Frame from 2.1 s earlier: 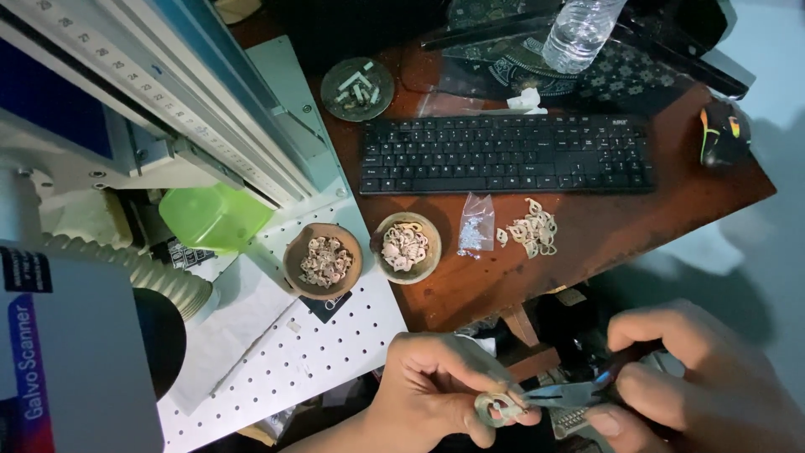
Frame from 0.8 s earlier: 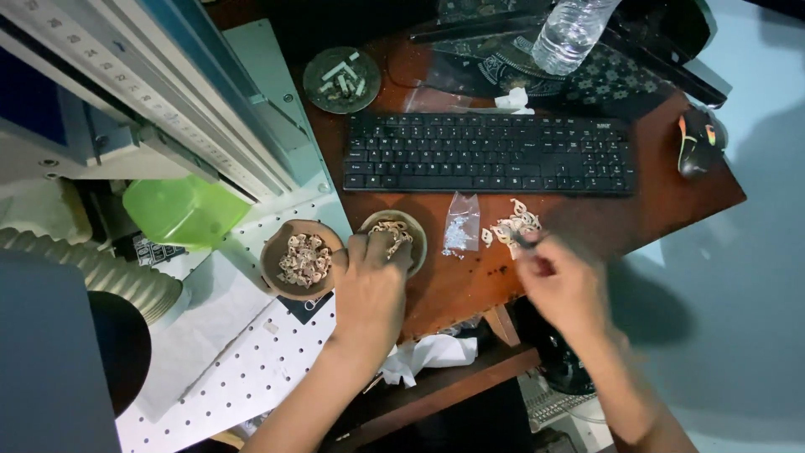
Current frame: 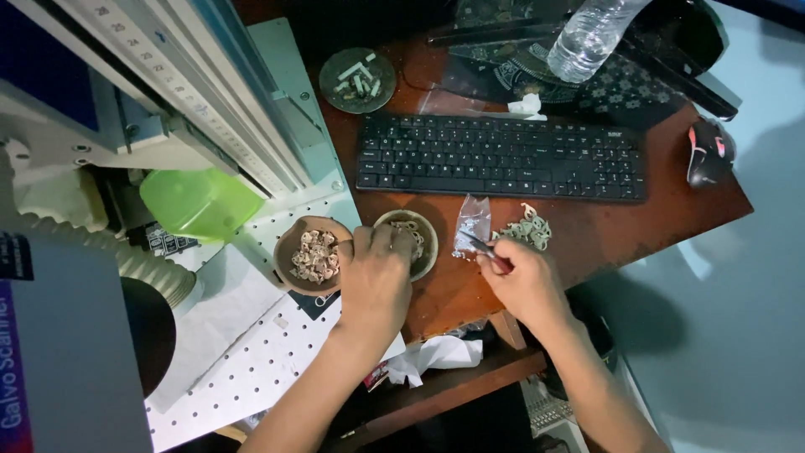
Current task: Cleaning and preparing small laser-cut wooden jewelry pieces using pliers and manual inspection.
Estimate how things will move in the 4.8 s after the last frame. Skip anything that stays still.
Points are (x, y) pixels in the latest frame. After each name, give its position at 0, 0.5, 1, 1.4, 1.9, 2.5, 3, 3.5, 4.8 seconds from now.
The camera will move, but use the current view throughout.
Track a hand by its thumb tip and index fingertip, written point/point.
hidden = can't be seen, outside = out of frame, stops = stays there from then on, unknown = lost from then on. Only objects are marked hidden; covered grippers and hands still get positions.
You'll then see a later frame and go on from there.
red-handled pliers: (489, 253) (474, 258) (548, 287) (545, 358) (549, 375) (569, 328) (563, 314) (561, 332) (575, 379)
small beige jewelry piece: hidden (416, 248) (464, 277) (490, 315) (493, 324) (496, 349) (507, 342) (503, 369) (490, 382)
left hand: (390, 265)/(403, 253) (416, 249)/(425, 237) (450, 286)/(454, 283) (477, 329)/(475, 287) (478, 348)/(469, 316) (482, 349)/(465, 325) (499, 371)/(498, 307) (504, 394)/(505, 348) (478, 409)/(498, 356)
right hand: (481, 264)/(498, 274) (477, 271)/(489, 275) (503, 285)/(509, 294) (504, 325)/(526, 344) (501, 335)/(514, 345) (502, 352)/(513, 335) (520, 348)/(525, 350) (515, 363)/(514, 349) (576, 391)/(576, 384)

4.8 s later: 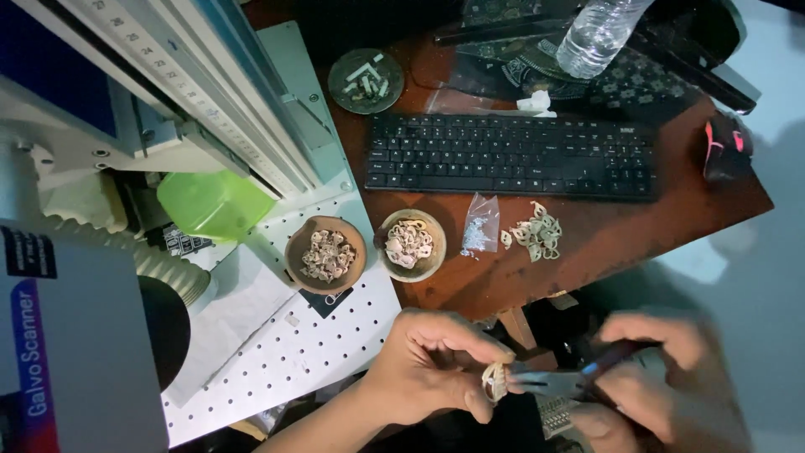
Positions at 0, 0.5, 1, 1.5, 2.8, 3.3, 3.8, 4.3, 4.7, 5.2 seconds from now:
red-handled pliers: (584, 379) (591, 383) (587, 385) (587, 389) (587, 394) (586, 404) (589, 402) (583, 404) (581, 405) (575, 412)
small beige jewelry piece: (496, 380) (503, 383) (509, 387) (515, 391) (513, 389) (516, 401) (504, 388) (500, 397) stops
left hand: (483, 407)/(504, 355) (494, 406)/(504, 357) (499, 413)/(506, 364) (502, 412)/(510, 371) (505, 407)/(513, 368) (503, 424)/(518, 386) (504, 413)/(491, 367) (501, 432)/(484, 389) (507, 431)/(485, 390) (487, 444)/(477, 391)
right hand: (584, 390)/(584, 383) (591, 412)/(620, 397) (590, 401)/(621, 402) (586, 408)/(623, 405) (591, 417)/(634, 412) (597, 428)/(627, 402) (586, 424)/(621, 411) (579, 421)/(613, 410) (575, 421)/(604, 400) (574, 421)/(618, 432)

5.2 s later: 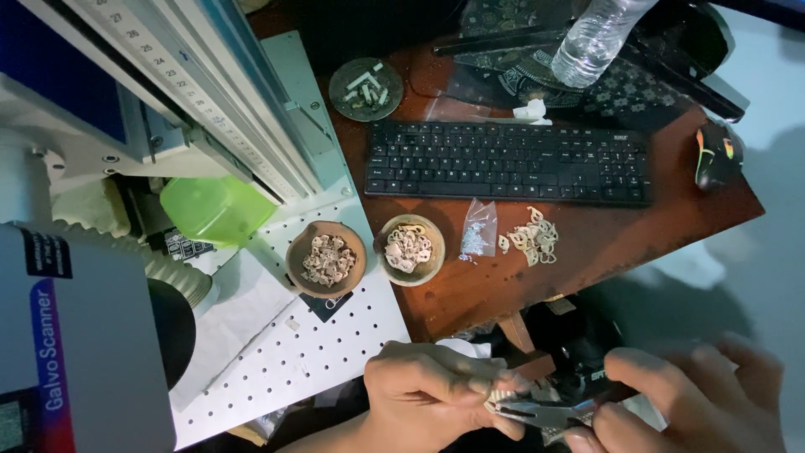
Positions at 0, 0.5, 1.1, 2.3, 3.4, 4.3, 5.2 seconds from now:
red-handled pliers: (572, 413) (581, 418) (581, 412) (598, 417) (588, 420) (573, 406) (587, 314)
small beige jewelry piece: (499, 399) (504, 406) (505, 408) (516, 414) (525, 406) (518, 410) (532, 376)
left hand: (487, 443)/(476, 391) (482, 445)/(481, 388) outside/(483, 401) (508, 434)/(516, 389) (523, 434)/(526, 387) (521, 432)/(497, 393) (512, 361)/(527, 376)
right hand: (571, 421)/(614, 432) (559, 429)/(612, 425) (579, 421)/(603, 410) (578, 444)/(619, 413) (590, 438)/(639, 445) (580, 400)/(564, 423) (544, 362)/(634, 369)

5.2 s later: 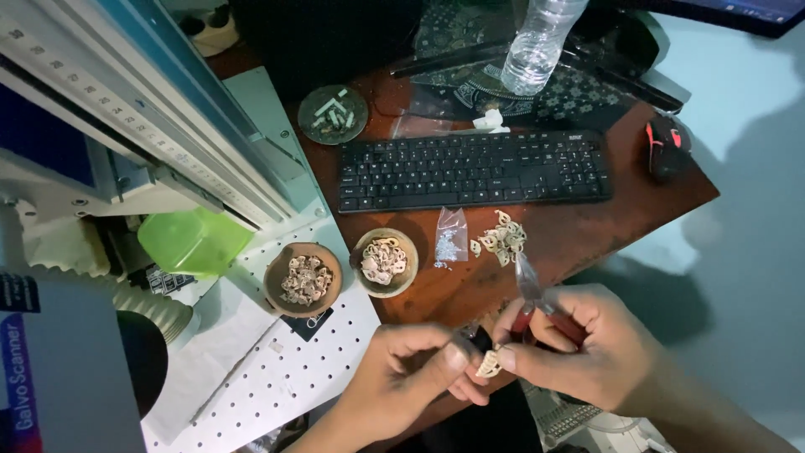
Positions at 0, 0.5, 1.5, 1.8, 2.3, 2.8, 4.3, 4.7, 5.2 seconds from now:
red-handled pliers: (536, 302) (540, 333) (508, 371) (510, 372) (507, 368) (504, 350) (491, 259) (506, 267) (487, 353)
small beige jewelry piece: (489, 365) (484, 353) (459, 357) (464, 361) (463, 357) (455, 331) (441, 296) (452, 307) (429, 300)
left hand: (465, 352)/(485, 366) (479, 365)/(494, 351) (452, 362)/(456, 347) (456, 368)/(459, 350) (455, 366)/(456, 349) (454, 340)/(466, 332) (441, 311)/(441, 307) (441, 317)/(460, 305) (418, 308)/(437, 302)
right hand: (502, 352)/(581, 348) (494, 349)/(501, 357) (509, 370)/(522, 405) (509, 369)/(547, 400) (513, 372)/(549, 411) (511, 352)/(530, 396) (454, 293)/(518, 301) (473, 304)/(529, 315) (496, 376)/(475, 354)

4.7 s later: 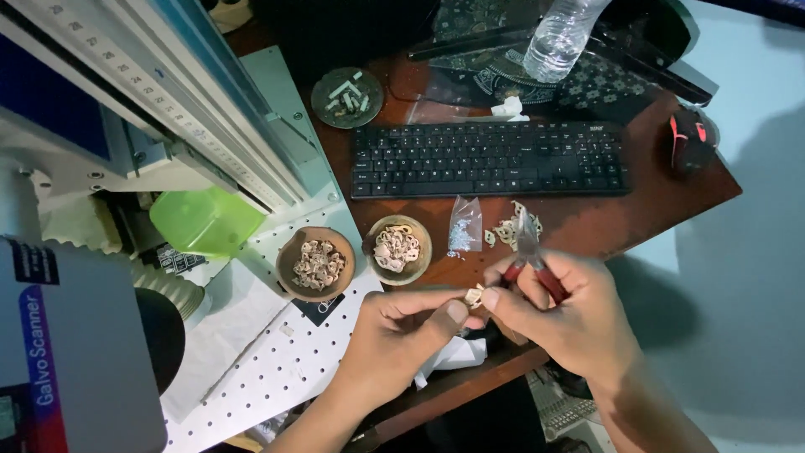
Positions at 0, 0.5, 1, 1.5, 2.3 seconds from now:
red-handled pliers: (531, 258) (510, 345) (477, 319) (540, 276) (539, 227)
small beige jewelry piece: (474, 297) (451, 289) (455, 292) (478, 304) (516, 246)
left hand: (464, 307)/(483, 295) (440, 297)/(459, 292) (444, 300)/(462, 297) (465, 312)/(477, 312) (304, 273)/(321, 258)
right hand: (494, 295)/(553, 308) (521, 369)/(495, 345) (489, 339)/(482, 335) (493, 294)/(532, 322) (521, 243)/(545, 257)

